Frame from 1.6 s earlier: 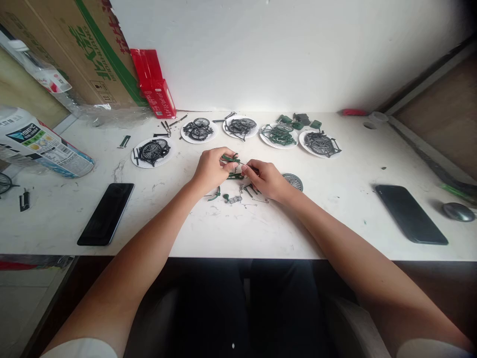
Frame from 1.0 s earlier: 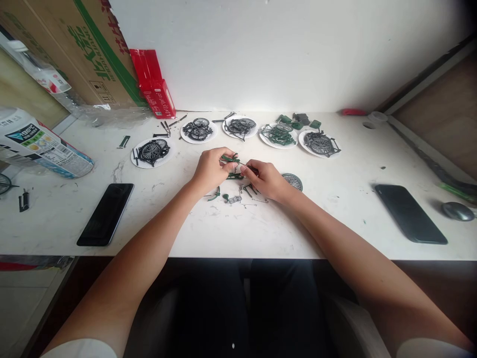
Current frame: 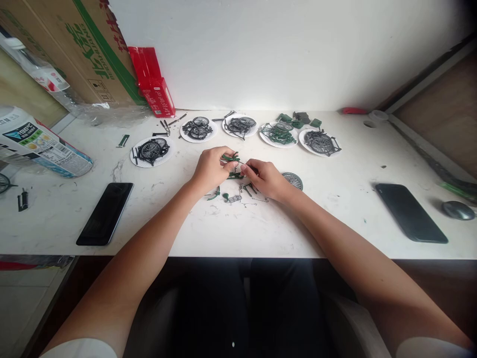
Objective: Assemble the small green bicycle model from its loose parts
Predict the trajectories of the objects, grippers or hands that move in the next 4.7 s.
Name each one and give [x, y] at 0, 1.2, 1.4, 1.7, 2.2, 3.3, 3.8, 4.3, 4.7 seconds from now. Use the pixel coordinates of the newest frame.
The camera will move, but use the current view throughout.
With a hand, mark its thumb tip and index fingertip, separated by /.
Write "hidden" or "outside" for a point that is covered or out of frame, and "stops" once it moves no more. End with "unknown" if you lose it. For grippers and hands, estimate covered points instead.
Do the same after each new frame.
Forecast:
right hand: [241, 166]/[244, 177] [241, 166]/[243, 177] [241, 164]/[247, 172] [244, 160]/[249, 166] [246, 158]/[249, 171] [246, 159]/[254, 165] [246, 157]/[249, 169] [254, 151]/[249, 169] [248, 159]/[252, 165]

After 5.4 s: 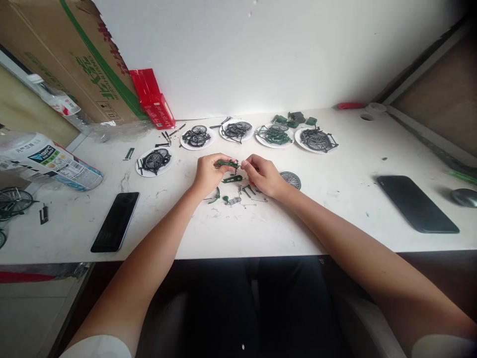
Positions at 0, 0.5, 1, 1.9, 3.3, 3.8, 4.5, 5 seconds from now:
green model bicycle frame: [226, 163] [224, 164] [224, 161] [230, 163] [227, 154] [215, 149] stops
small screwdriver: [248, 167] [251, 165] [253, 159] [254, 163] [256, 158] [256, 161] [287, 164] [271, 158]
spoked model bicycle wheel: [291, 180] [291, 180] [291, 180] [291, 180] [291, 180] [287, 178] [283, 176] [262, 166]
spoked model bicycle wheel: hidden hidden hidden hidden hidden hidden [288, 180] [266, 171]
left hand: [234, 166]/[234, 163] [234, 167]/[232, 162] [232, 164]/[234, 160] [239, 165]/[237, 158] [239, 162]/[235, 157] [229, 153]/[221, 148] stops
right hand: [240, 161]/[245, 171] [239, 163]/[247, 170] [249, 153]/[246, 163] [241, 161]/[242, 167] [244, 157]/[244, 159] [245, 162]/[249, 164] [277, 178]/[283, 169] [256, 166]/[267, 161]

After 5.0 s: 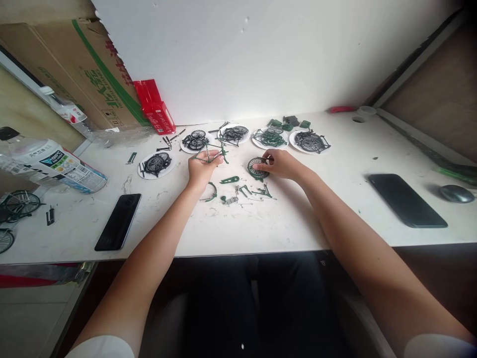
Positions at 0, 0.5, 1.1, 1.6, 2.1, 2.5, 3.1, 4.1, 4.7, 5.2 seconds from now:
green model bicycle frame: [212, 152] [212, 153] [210, 153] [212, 154] [216, 154] [213, 151] [219, 152] [220, 155] [221, 157] [213, 152]
small screwdriver: [267, 159] [266, 152] [258, 159] [255, 162] [255, 162] [261, 158] [253, 160] [256, 159] [255, 159] [254, 164]
spoked model bicycle wheel: [258, 167] [252, 156] [243, 160] [240, 161] [240, 159] [236, 157] [240, 162] [243, 160] [242, 161] [229, 152]
left hand: [226, 157]/[219, 152] [228, 157]/[219, 151] [224, 155]/[218, 149] [227, 155]/[221, 151] [232, 158]/[230, 157] [231, 157]/[226, 153] [237, 161]/[232, 155] [231, 161]/[232, 161] [237, 164]/[236, 164] [229, 153]/[224, 156]
right hand: [253, 167]/[263, 163] [255, 152]/[261, 157] [247, 163]/[250, 164] [239, 165]/[251, 168] [242, 163]/[250, 168] [246, 157]/[249, 151] [238, 159]/[250, 169] [243, 157]/[259, 167] [242, 158]/[248, 164] [242, 163]/[245, 166]

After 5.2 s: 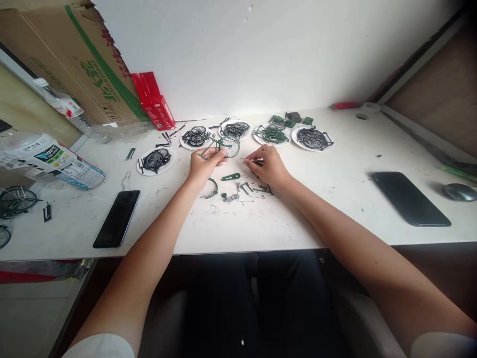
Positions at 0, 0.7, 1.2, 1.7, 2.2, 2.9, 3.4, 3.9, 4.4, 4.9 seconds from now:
green model bicycle frame: [213, 148] [213, 147] [213, 148] [214, 148] [218, 151] [220, 150] stops
small screwdriver: [256, 161] [255, 168] [255, 168] [254, 172] stops
spoked model bicycle wheel: [230, 147] [230, 147] [231, 148] [231, 149] [238, 152] [238, 152] stops
left hand: [229, 149]/[225, 153] [230, 149]/[224, 154] [230, 149]/[226, 155] [231, 150]/[225, 155] [236, 154]/[232, 158] [238, 155]/[232, 158] [239, 157]/[234, 158] [243, 162]/[237, 160] stops
right hand: [243, 160]/[246, 163] [243, 182]/[249, 180] [245, 180]/[248, 181] [242, 163]/[246, 165] [245, 158]/[248, 161] [243, 159]/[246, 163] [243, 157]/[247, 163] [243, 156]/[248, 161] [242, 158]/[250, 148] [243, 158]/[250, 148]

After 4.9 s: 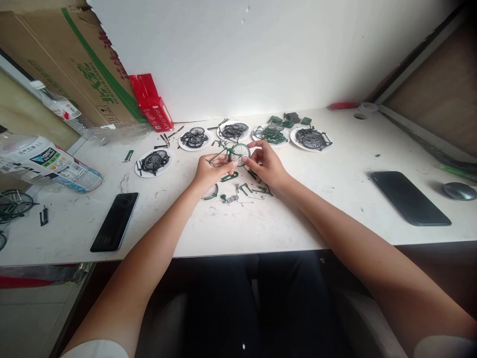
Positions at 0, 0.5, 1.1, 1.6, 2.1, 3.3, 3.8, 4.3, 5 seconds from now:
small screwdriver: [252, 173] [253, 166] [251, 173] [245, 184] [246, 183] [250, 173] stops
spoked model bicycle wheel: [241, 154] [232, 149] [232, 149] [231, 150] [232, 150] [239, 155] stops
left hand: [242, 163]/[235, 160] [234, 156]/[228, 156] [235, 157]/[228, 157] [234, 156]/[228, 156] [234, 156]/[228, 157] [236, 164]/[234, 162] stops
right hand: [242, 159]/[249, 149] [237, 170]/[242, 171] [236, 182]/[238, 179] [237, 196]/[234, 188] [236, 191]/[235, 192] [246, 161]/[244, 159] [246, 160]/[245, 159] [245, 160]/[244, 161] [242, 163]/[243, 164]

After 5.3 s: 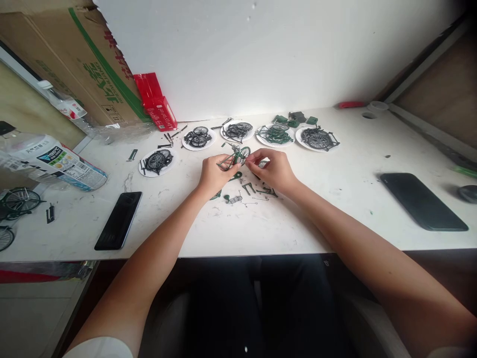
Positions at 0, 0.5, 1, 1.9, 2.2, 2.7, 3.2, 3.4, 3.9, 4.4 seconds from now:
right hand: [247, 162]/[247, 163] [244, 162]/[247, 160] [244, 160]/[248, 161] [247, 154]/[251, 168] [248, 151]/[250, 167] [245, 157]/[251, 163] [246, 154]/[252, 169] [247, 152]/[252, 168] [244, 157]/[252, 164] [247, 153]/[253, 170]

